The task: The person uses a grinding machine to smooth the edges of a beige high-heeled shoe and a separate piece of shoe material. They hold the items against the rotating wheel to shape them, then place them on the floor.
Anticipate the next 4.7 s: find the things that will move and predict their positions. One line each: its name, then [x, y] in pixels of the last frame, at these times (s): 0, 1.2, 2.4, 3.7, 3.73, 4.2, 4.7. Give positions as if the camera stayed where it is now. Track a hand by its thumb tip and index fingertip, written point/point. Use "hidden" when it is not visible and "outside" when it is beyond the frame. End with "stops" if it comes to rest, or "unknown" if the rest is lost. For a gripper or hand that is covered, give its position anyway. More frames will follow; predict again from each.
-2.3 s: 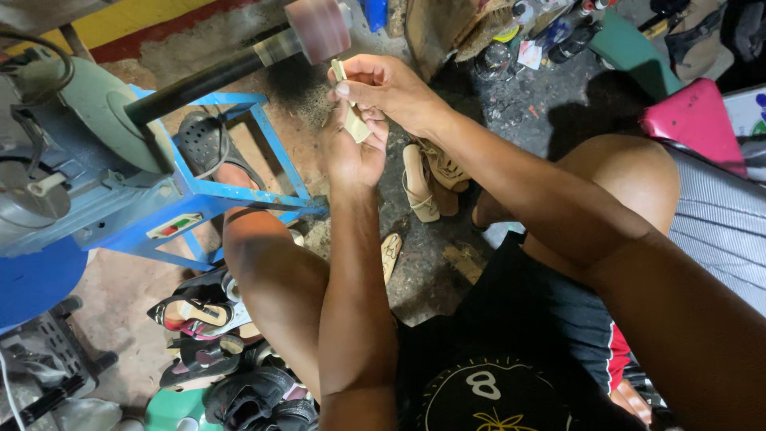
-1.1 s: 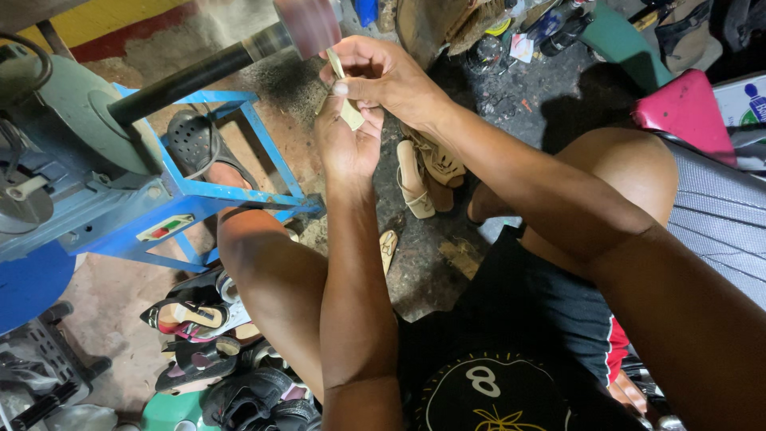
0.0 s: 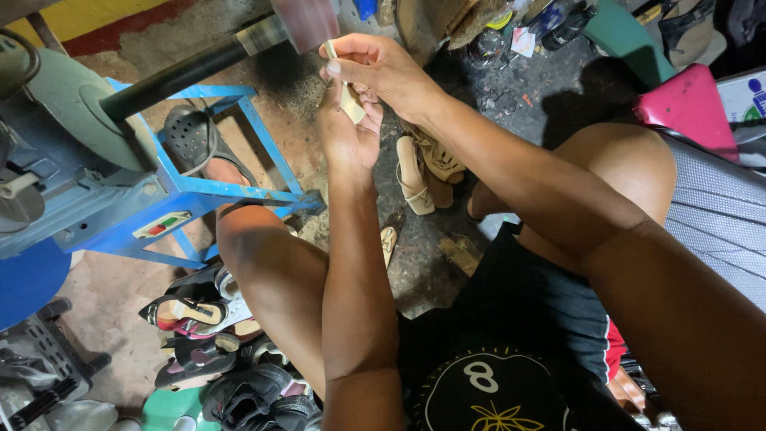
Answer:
cream heel-tip piece: [332, 53] [366, 86] [319, 45] [333, 78] [332, 77] [319, 49] [322, 43]
cream heel-tip piece: [352, 107] [342, 122] [293, 102] [283, 108] [285, 108] [294, 90] [292, 77]
left hand: [331, 75]/[345, 71] [328, 90]/[349, 80] [296, 88]/[276, 50] [310, 91]/[298, 73] [314, 94]/[301, 74] [316, 72]/[306, 49] [314, 60]/[312, 35]
right hand: [330, 70]/[322, 57] [360, 119]/[365, 75] [328, 51]/[320, 46] [349, 80]/[330, 64] [347, 72]/[330, 58] [336, 60]/[326, 60] [332, 52]/[321, 47]

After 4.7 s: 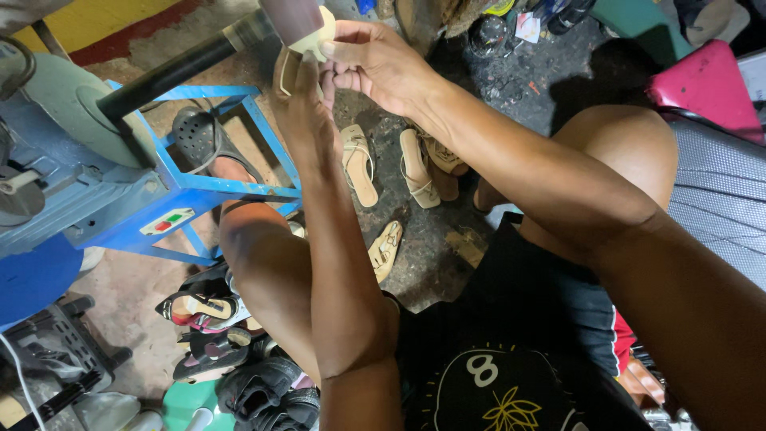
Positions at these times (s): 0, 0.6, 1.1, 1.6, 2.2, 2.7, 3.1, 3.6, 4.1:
cream heel-tip piece: [314, 36] [316, 51] [297, 47] [306, 57] [313, 52] [298, 51] [312, 61] [304, 45] [304, 51]
cream heel-tip piece: [286, 73] [285, 94] [268, 75] [283, 100] [288, 92] [271, 88] [278, 96] [278, 74] [282, 90]
left hand: [307, 54]/[304, 29] [299, 73]/[303, 57] [283, 64]/[289, 40] [298, 80]/[296, 52] [303, 75]/[303, 52] [286, 75]/[283, 49] [297, 76]/[298, 62] [296, 54]/[301, 38] [301, 72]/[302, 52]
right hand: [324, 44]/[313, 40] [329, 53]/[324, 60] [321, 40]/[306, 44] [338, 65]/[311, 64] [341, 60]/[314, 58] [320, 46]/[297, 40] [337, 51]/[318, 47] [326, 36]/[313, 36] [336, 58]/[313, 56]

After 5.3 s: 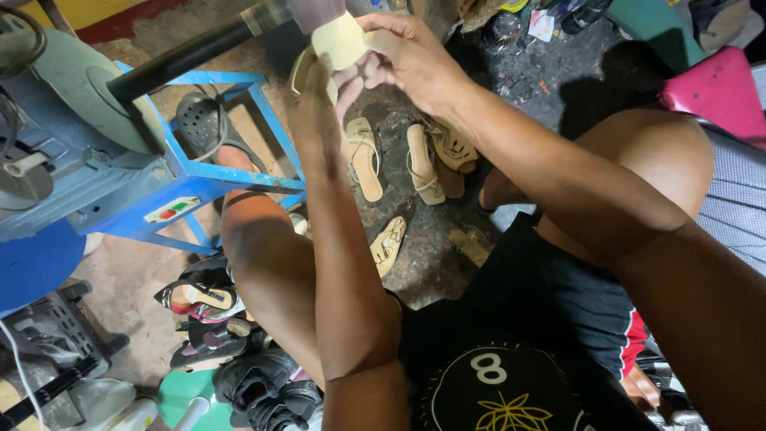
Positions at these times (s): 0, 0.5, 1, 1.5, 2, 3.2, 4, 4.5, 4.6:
cream heel-tip piece: [339, 42] [333, 39] [319, 36] [337, 39] [342, 40] [338, 60] hidden hidden hidden
cream heel-tip piece: [303, 74] [300, 79] [288, 67] [306, 81] [304, 75] [317, 83] hidden hidden hidden
left hand: [320, 52]/[326, 34] [319, 61]/[323, 44] [298, 50]/[308, 38] [330, 70]/[327, 47] [324, 53]/[323, 46] [315, 68]/[332, 63] [277, 77]/[284, 62] [258, 67]/[266, 50] [258, 76]/[265, 59]
right hand: [366, 36]/[346, 36] [354, 46]/[342, 48] [344, 28]/[331, 31] [360, 54]/[349, 59] [358, 40]/[350, 46] [349, 99]/[345, 100] [289, 82]/[278, 87] [241, 101]/[235, 104] [250, 97]/[245, 99]

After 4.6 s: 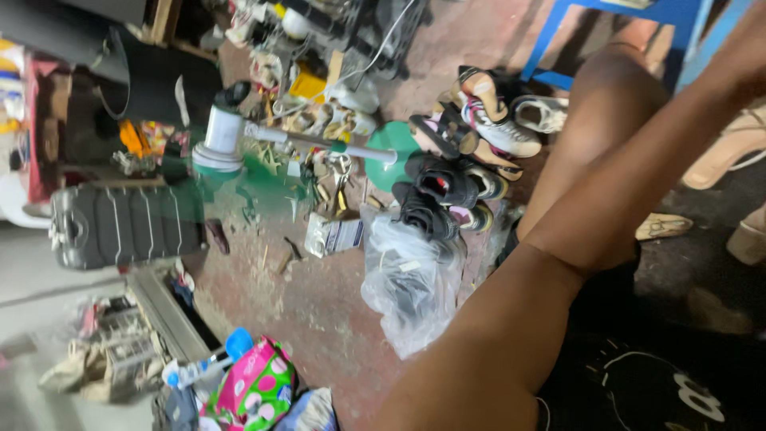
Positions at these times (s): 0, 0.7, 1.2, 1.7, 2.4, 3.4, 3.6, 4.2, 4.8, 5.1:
cream heel-tip piece: hidden [729, 108] outside [760, 112] outside [736, 132] [723, 132] outside [725, 130] [750, 123]
left hand: [752, 4]/outside outside outside outside outside outside outside outside outside outside
right hand: [680, 25]/[668, 24] outside outside outside outside outside outside outside outside outside

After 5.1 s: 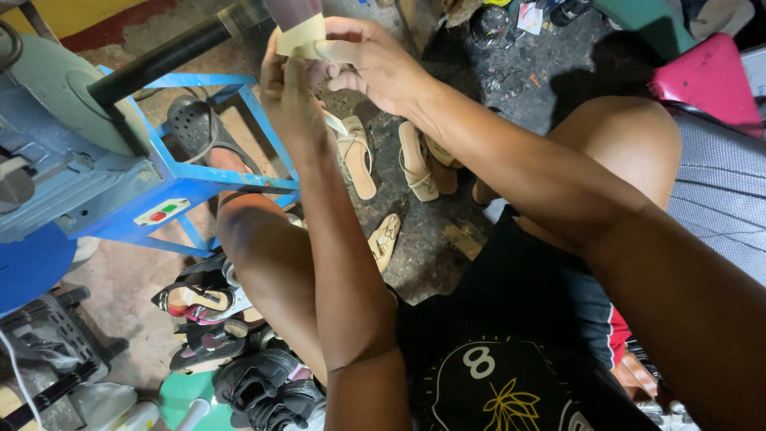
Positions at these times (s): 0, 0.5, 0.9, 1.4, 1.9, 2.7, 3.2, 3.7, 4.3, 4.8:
cream heel-tip piece: [334, 122] [332, 122] [332, 139] [331, 138] [338, 129] [327, 107] [338, 144] [336, 117] [326, 115] [336, 140]
cream heel-tip piece: [302, 38] [293, 36] [310, 51] [314, 39] [310, 37] [296, 23] [314, 47] [304, 32] [301, 29] [345, 101]
left hand: [294, 52]/[290, 33] [289, 48]/[286, 22] [298, 64]/[299, 41] [299, 62]/[305, 50] [294, 55]/[299, 46] [271, 32]/[288, 11] [298, 72]/[304, 50] [285, 46]/[295, 26] [278, 46]/[294, 33] [304, 70]/[319, 82]
right hand: [322, 47]/[307, 40] [319, 41]/[298, 29] [333, 57]/[310, 44] [332, 38]/[313, 30] [327, 48]/[309, 46] [317, 23]/[301, 21] [335, 60]/[320, 61] [334, 33]/[319, 34] [331, 25]/[320, 30] [354, 68]/[343, 81]

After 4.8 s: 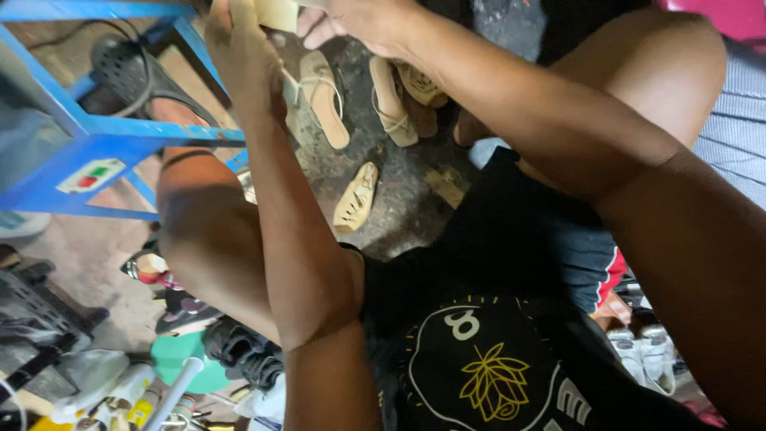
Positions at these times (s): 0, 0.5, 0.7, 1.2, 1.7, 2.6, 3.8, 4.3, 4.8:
cream heel-tip piece: [291, 81] [301, 91] [304, 95] [384, 160] hidden hidden hidden hidden hidden
cream heel-tip piece: [275, 13] [303, 83] [310, 91] [392, 153] [402, 160] stops
beige strappy high-heeled sandal: [323, 99] [323, 99] [323, 99] [323, 99] [323, 99] [325, 106] [325, 39] [308, 1] [307, 7]
left hand: outside/[261, 9] [244, 29]/[270, 26] [263, 44]/[282, 39] [375, 152]/[330, 147] [363, 179]/[345, 181] [288, 105]/[314, 118] outside outside outside
right hand: outside/[292, 9] [291, 87]/[284, 58] [316, 89]/[292, 60] [393, 150]/[391, 144] [375, 148]/[378, 142] [356, 112]/[328, 57] [289, 17]/outside outside outside

